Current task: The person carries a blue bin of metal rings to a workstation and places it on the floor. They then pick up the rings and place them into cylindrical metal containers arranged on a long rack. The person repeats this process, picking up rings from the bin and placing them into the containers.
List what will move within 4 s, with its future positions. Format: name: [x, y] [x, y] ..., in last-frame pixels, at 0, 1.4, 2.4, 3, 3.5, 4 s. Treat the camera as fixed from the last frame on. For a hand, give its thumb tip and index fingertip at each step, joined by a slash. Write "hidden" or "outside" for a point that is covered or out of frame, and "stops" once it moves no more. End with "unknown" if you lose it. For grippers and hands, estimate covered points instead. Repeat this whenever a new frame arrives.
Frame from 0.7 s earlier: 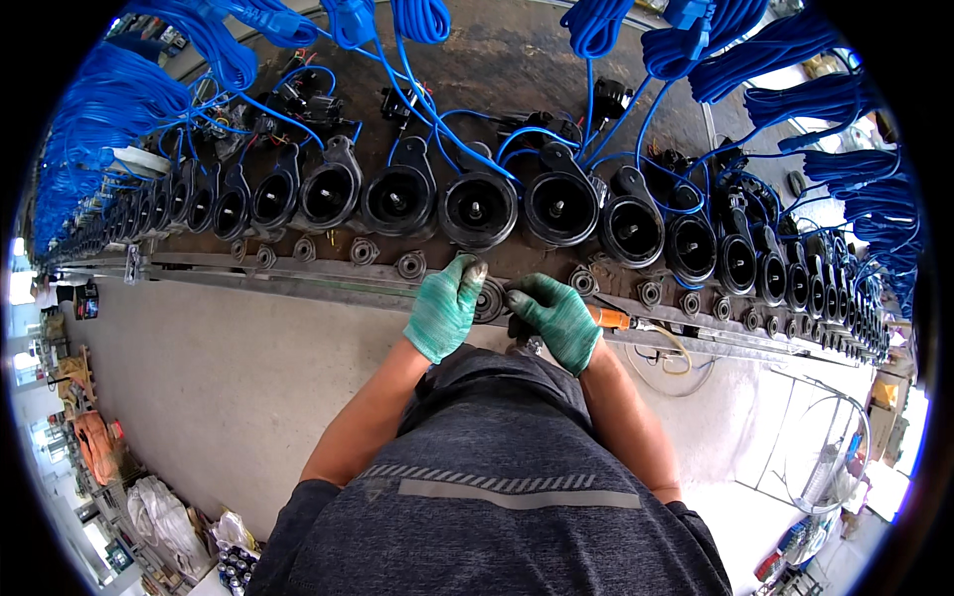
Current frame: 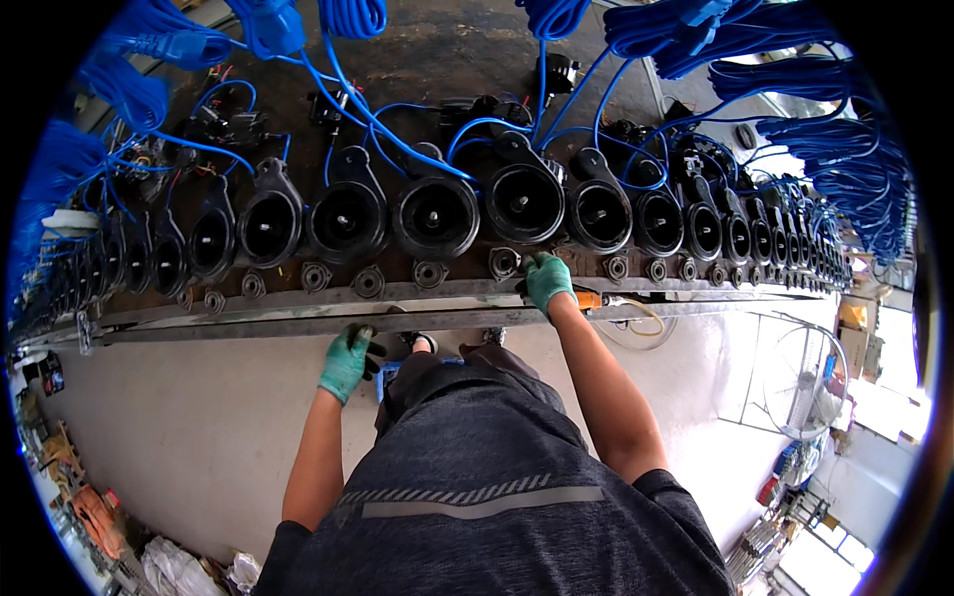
round metal ring: [505, 264] [549, 261] hidden hidden hidden hidden
left hand: [366, 327]/[372, 331] [523, 526]/[526, 522] [459, 527]/[459, 526] [413, 562]/[415, 559] [376, 541]/[379, 537] [267, 541]/[269, 538]
right hand: [525, 260]/[525, 260] [581, 354]/[574, 343] [581, 308]/[573, 309] [280, 378]/[279, 377] [344, 357]/[351, 356] [216, 432]/[219, 421]

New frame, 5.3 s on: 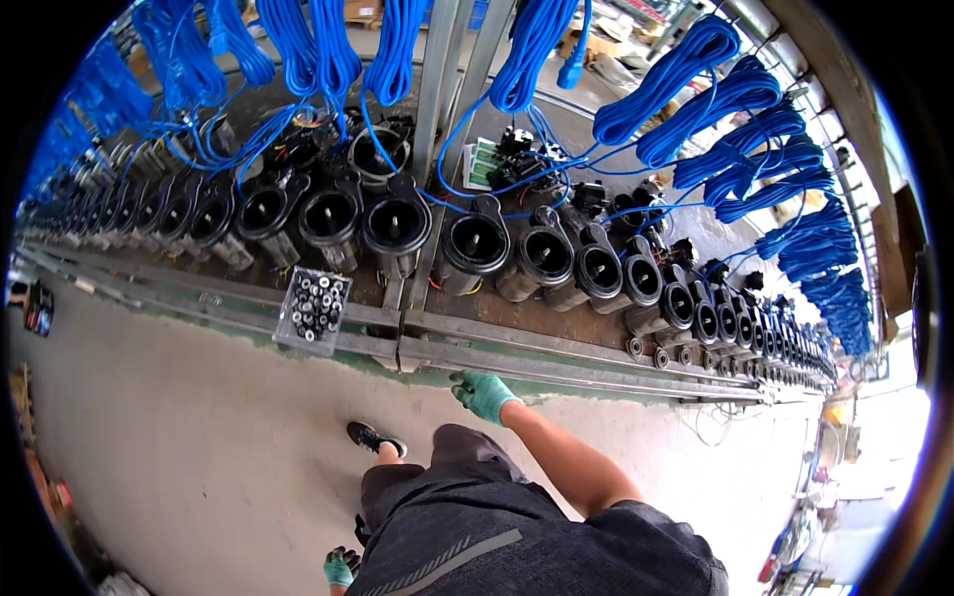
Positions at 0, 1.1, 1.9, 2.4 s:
black electrical assembly with blue cable: [520, 174] [520, 174] [513, 190] [495, 181]
left hand: [335, 546]/[339, 545] [331, 536]/[335, 536] [523, 173]/[519, 177] [520, 178]/[518, 173]
right hand: [455, 389]/[451, 377] [544, 175]/[546, 176] [557, 187]/[554, 185] [547, 178]/[542, 177]

